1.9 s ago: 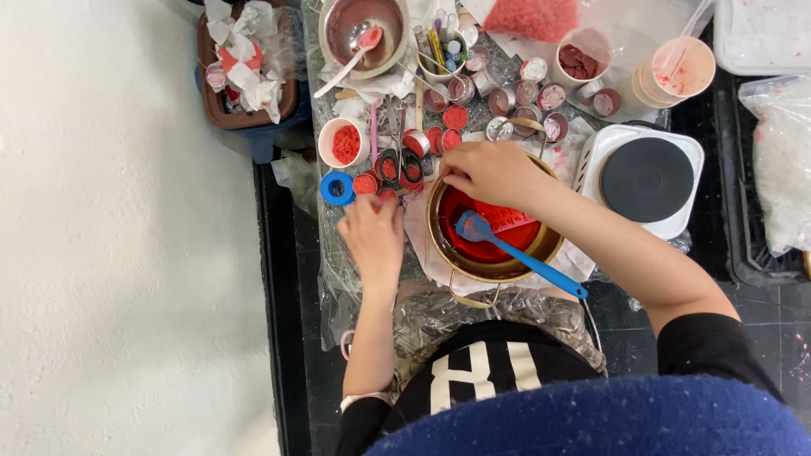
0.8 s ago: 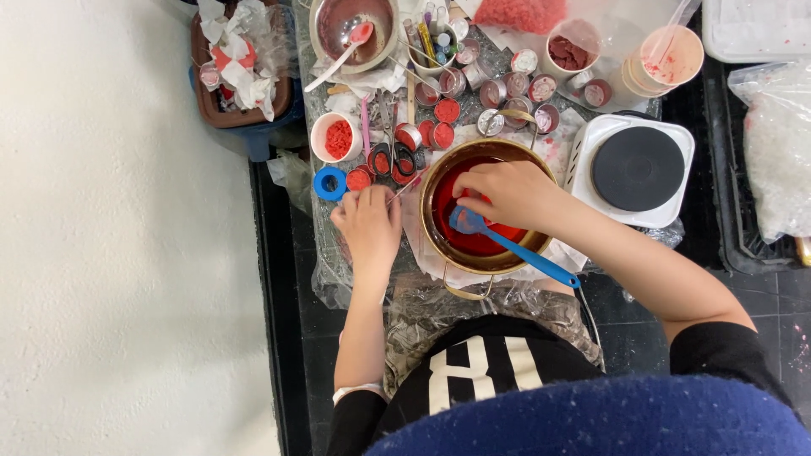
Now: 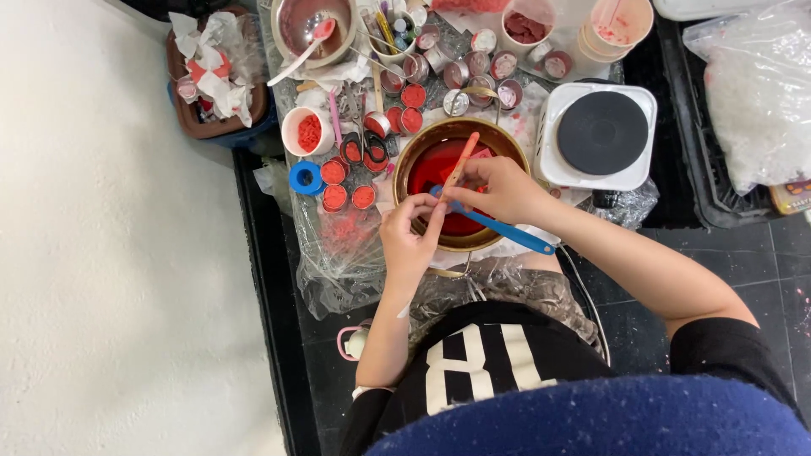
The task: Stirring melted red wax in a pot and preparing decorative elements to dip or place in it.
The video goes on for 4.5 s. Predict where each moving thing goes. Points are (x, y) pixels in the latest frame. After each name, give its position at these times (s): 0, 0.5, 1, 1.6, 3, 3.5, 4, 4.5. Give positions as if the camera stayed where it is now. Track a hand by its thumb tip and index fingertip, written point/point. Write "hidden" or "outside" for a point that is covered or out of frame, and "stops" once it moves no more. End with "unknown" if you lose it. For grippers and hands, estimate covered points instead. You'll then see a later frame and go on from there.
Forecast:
blue silicone spatula: (490, 223) (490, 223) (494, 208) (542, 218) (499, 193) (491, 193) (501, 194) (508, 199)
pink silicone alphabet mold: (479, 161) (479, 161) (479, 161) (479, 161) (431, 174) (426, 180) (440, 179) (450, 188)
wax-stained wooden stick: (459, 165) (442, 184) (422, 198) (399, 189) (399, 202) (398, 204) (414, 212) (409, 188)
left hand: (442, 205)/(436, 202) (422, 214)/(412, 210) (407, 213)/(399, 210) (398, 217)/(389, 225) (391, 221)/(386, 216) (390, 224)/(384, 221) (393, 230)/(387, 224) (390, 202)/(385, 197)
right hand: (450, 195)/(448, 192) (495, 206)/(495, 195) (530, 216)/(525, 205) (567, 223)/(586, 223) (545, 208)/(536, 205) (542, 199)/(531, 200) (562, 205)/(552, 205) (576, 205)/(569, 205)

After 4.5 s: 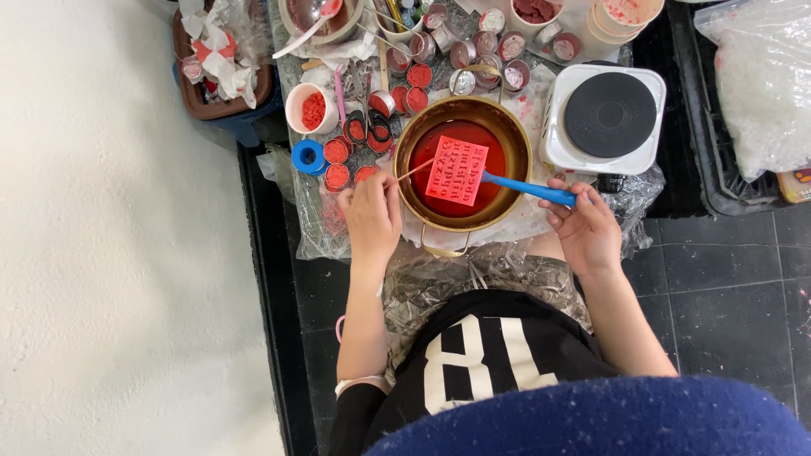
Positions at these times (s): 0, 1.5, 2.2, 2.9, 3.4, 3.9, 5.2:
pink silicone alphabet mold: (456, 171) (451, 182) (463, 159) (460, 150) (458, 149) (455, 157) (457, 160)
wax-stained wooden stick: (414, 170) (436, 154) (411, 164) (421, 180) (441, 195) (412, 186) (431, 200)
left hand: (395, 184)/(390, 178) (412, 169)/(407, 169) (394, 187)/(390, 188) (409, 200)/(404, 200) (426, 207)/(422, 207) (402, 206)/(398, 203) (405, 208)/(402, 205)

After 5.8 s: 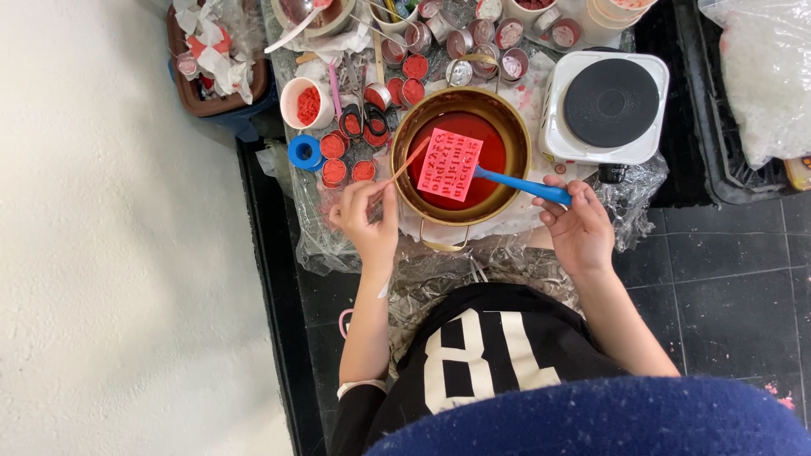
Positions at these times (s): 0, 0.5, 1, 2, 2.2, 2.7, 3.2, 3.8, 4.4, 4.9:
blue silicone spatula: (509, 181) (510, 183) (510, 184) (511, 180) (511, 180) (513, 176) (512, 169) (512, 173) (515, 169) (512, 164)
pink silicone alphabet mold: (450, 165) (448, 168) (450, 167) (452, 163) (451, 163) (454, 158) (455, 147) (455, 152) (457, 146) (454, 139)
wax-stained wooden stick: (408, 161) (421, 146) (437, 150) (436, 180) (423, 180) (419, 178) (439, 192) (460, 196) (419, 150) (428, 165)
left hand: (391, 186)/(385, 183) (405, 171)/(400, 166) (417, 172)/(414, 168) (420, 198)/(418, 194) (413, 193)/(409, 190) (409, 194)/(406, 191) (420, 204)/(416, 198) (436, 207)/(444, 198) (404, 180)/(399, 174) (418, 177)/(416, 172)

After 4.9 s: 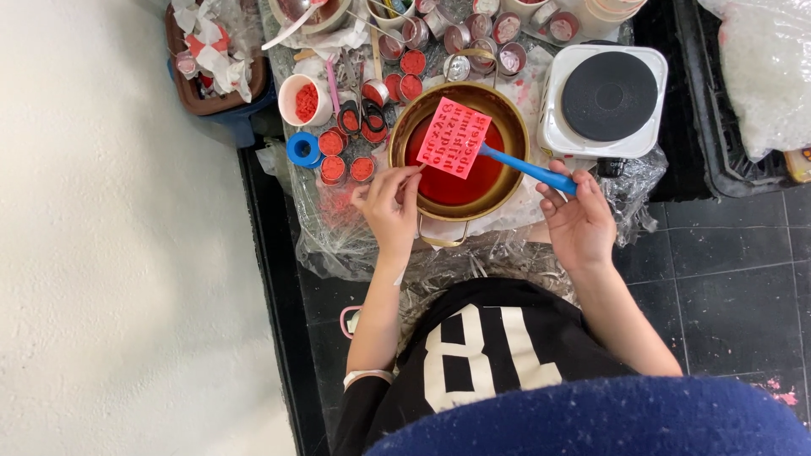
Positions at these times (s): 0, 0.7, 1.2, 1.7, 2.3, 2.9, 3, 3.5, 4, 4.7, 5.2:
pink silicone alphabet mold: (454, 137) (456, 133) (461, 131) (459, 127) (459, 129) (460, 127) (456, 131) (452, 133) (444, 158) stops
wax-stained wooden stick: (427, 162) (435, 175) (418, 166) (447, 181) (414, 164) (417, 165) (422, 168) (438, 182) (413, 159) (431, 120) (452, 138)
left hand: (418, 175)/(415, 170) (424, 185)/(421, 183) (408, 181)/(404, 177) (433, 196)/(432, 193) (407, 185)/(403, 184) (408, 187)/(402, 184) (412, 188)/(407, 184) (424, 198)/(419, 194) (401, 158)/(399, 153) (400, 132)/(397, 126) (419, 142)/(417, 136)

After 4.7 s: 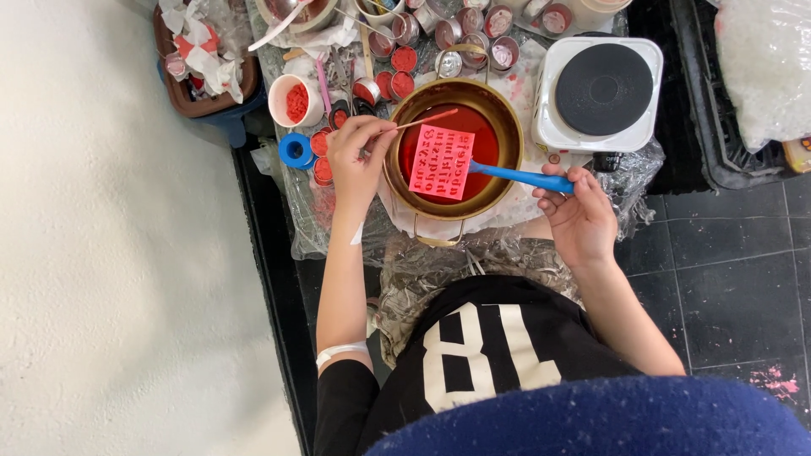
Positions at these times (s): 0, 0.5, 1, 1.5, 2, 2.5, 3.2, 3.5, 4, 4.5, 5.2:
blue silicone spatula: (507, 174) (508, 175) (508, 175) (517, 158) (513, 162) (513, 158) (490, 162) (438, 171) (383, 168) (376, 172) (368, 179)
pink silicone alphabet mold: (442, 162) (441, 163) (441, 164) (458, 135) (454, 143) (456, 139) (428, 149) (375, 180) (324, 214) stops
wax-stained wooden stick: (424, 120) (446, 138) (431, 124) (395, 138) (398, 171) (396, 178) (362, 199) (305, 224) (302, 244) (319, 238) (320, 234)
left hand: (394, 133)/(390, 127) (413, 143)/(411, 137) (404, 133)/(401, 130) (381, 165)/(377, 162) (383, 197)/(378, 197) (383, 201)/(379, 203) (358, 224)/(354, 220) (311, 248)/(310, 245) (301, 268)/(297, 267) (320, 245)/(314, 246) (317, 242)/(313, 245)
right hand: (583, 178)/(574, 179) (584, 178)/(574, 183) (585, 178)/(576, 183) (594, 177)/(585, 181) (588, 177)/(579, 177) (585, 172)/(577, 176) (566, 168)/(558, 173) (514, 153)/(505, 161) (403, 127)/(397, 136) (384, 132)/(380, 143) (369, 146)/(366, 155)

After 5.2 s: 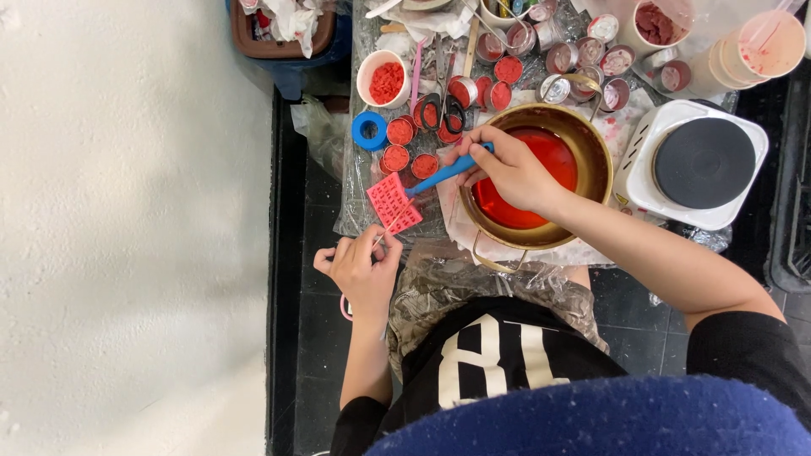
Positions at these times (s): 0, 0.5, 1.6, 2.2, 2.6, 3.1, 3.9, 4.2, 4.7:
blue silicone spatula: (444, 174) (455, 165) (574, 163) (620, 196) (605, 202) (567, 201) (544, 183) stops
wax-stained wooden stick: (393, 223) (391, 230) (369, 217) (476, 196) (486, 195) (497, 195) (383, 200) (387, 197) (381, 191)
left hand: (386, 230)/(383, 233) (392, 233)/(390, 234) (373, 222)/(368, 220) (456, 210)/(450, 205) (467, 210)/(461, 206) (479, 215)/(473, 215) (378, 217)/(373, 216) (382, 214)/(377, 214) (377, 210)/(372, 209)
right hand: (474, 145)/(465, 153) (489, 134)/(478, 142) (694, 157)/(661, 165) (724, 218)/(689, 217) (710, 234)/(678, 226) (616, 229)/(613, 220) (442, 175)/(445, 173) (435, 166)/(440, 165) (431, 202)/(431, 191)

